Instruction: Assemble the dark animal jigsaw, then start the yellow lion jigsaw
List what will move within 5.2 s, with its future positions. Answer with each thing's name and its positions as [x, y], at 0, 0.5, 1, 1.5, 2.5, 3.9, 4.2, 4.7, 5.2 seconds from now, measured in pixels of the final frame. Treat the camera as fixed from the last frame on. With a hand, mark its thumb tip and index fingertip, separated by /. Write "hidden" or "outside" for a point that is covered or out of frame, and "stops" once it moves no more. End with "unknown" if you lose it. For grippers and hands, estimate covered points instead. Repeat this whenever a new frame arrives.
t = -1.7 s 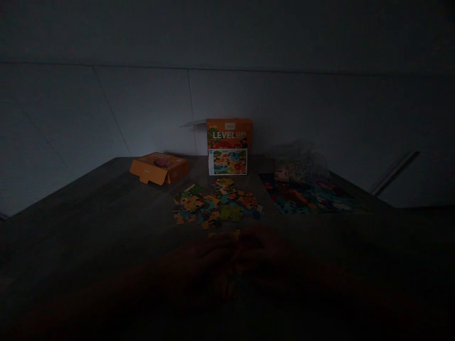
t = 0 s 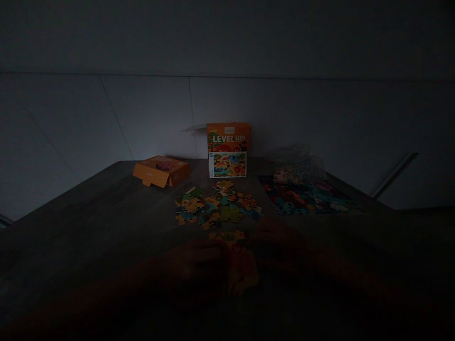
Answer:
green jigsaw piece with white edge: [193, 193] [193, 193] [193, 193] [193, 193] [193, 193] [193, 198] [194, 196] [231, 261] [228, 241]
left hand: [219, 291]/[226, 283] [217, 293]/[232, 281] [217, 295]/[233, 283] [217, 296]/[235, 280] [218, 291]/[235, 275] [195, 212]/[191, 195] [193, 205]/[194, 201] [210, 257]/[224, 242] [213, 243]/[208, 233]
right hand: [259, 260]/[247, 244] [259, 272]/[248, 262] [258, 279]/[255, 281] unknown

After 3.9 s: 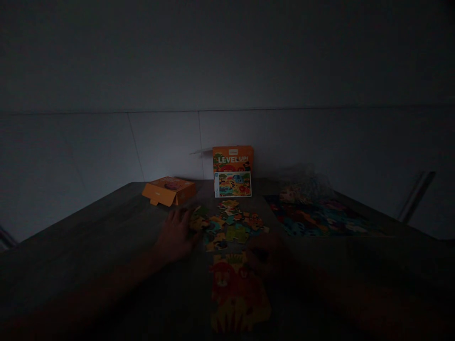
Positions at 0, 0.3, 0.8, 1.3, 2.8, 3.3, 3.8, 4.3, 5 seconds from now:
green jigsaw piece with white edge: [198, 214] [199, 213] [237, 277] [233, 257] [198, 213] stops
yellow jigsaw piece: hidden hidden hidden hidden [231, 245] [231, 250] [200, 275] [201, 282] [202, 270]
left hand: [200, 230]/[196, 213] [198, 222]/[198, 219] [214, 276]/[228, 258] [218, 261]/[212, 251] [206, 236]/[212, 221] [213, 258]/[228, 253] [188, 287]/[197, 282] [186, 307]/[198, 300] [189, 285]/[205, 280]
right hand: [248, 250]/[253, 260] [249, 249]/[254, 259] [239, 277]/[225, 244] [240, 274]/[230, 235] [245, 245]/[232, 240] [244, 246]/[232, 231] [238, 263]/[232, 262] stops

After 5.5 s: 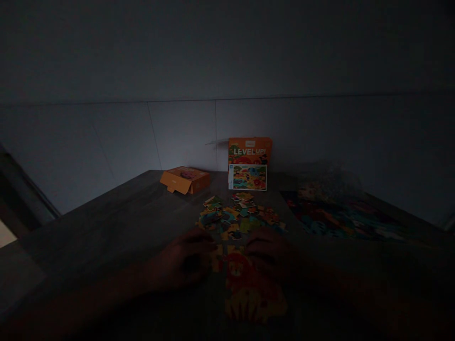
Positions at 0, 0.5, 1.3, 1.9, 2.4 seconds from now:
left hand: [203, 266]/[218, 252] [205, 265]/[218, 248] [204, 264]/[203, 247] [209, 270]/[212, 248] [205, 277]/[228, 266]

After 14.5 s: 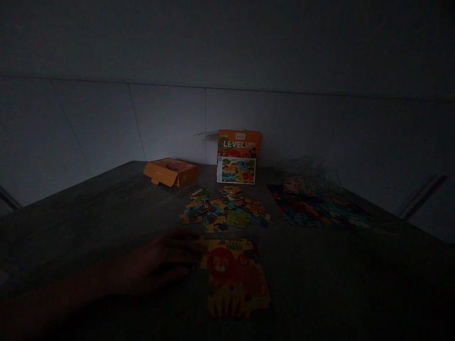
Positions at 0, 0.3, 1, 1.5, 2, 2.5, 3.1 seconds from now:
blue and green jigsaw piece: hidden hidden [239, 214] [223, 257] [174, 207] stops
left hand: [186, 271]/[205, 267] [186, 271]/[209, 266] [185, 264]/[208, 246] [184, 282]/[216, 254] [180, 233]/[175, 211] [184, 262]/[200, 231] [181, 278]/[208, 256]

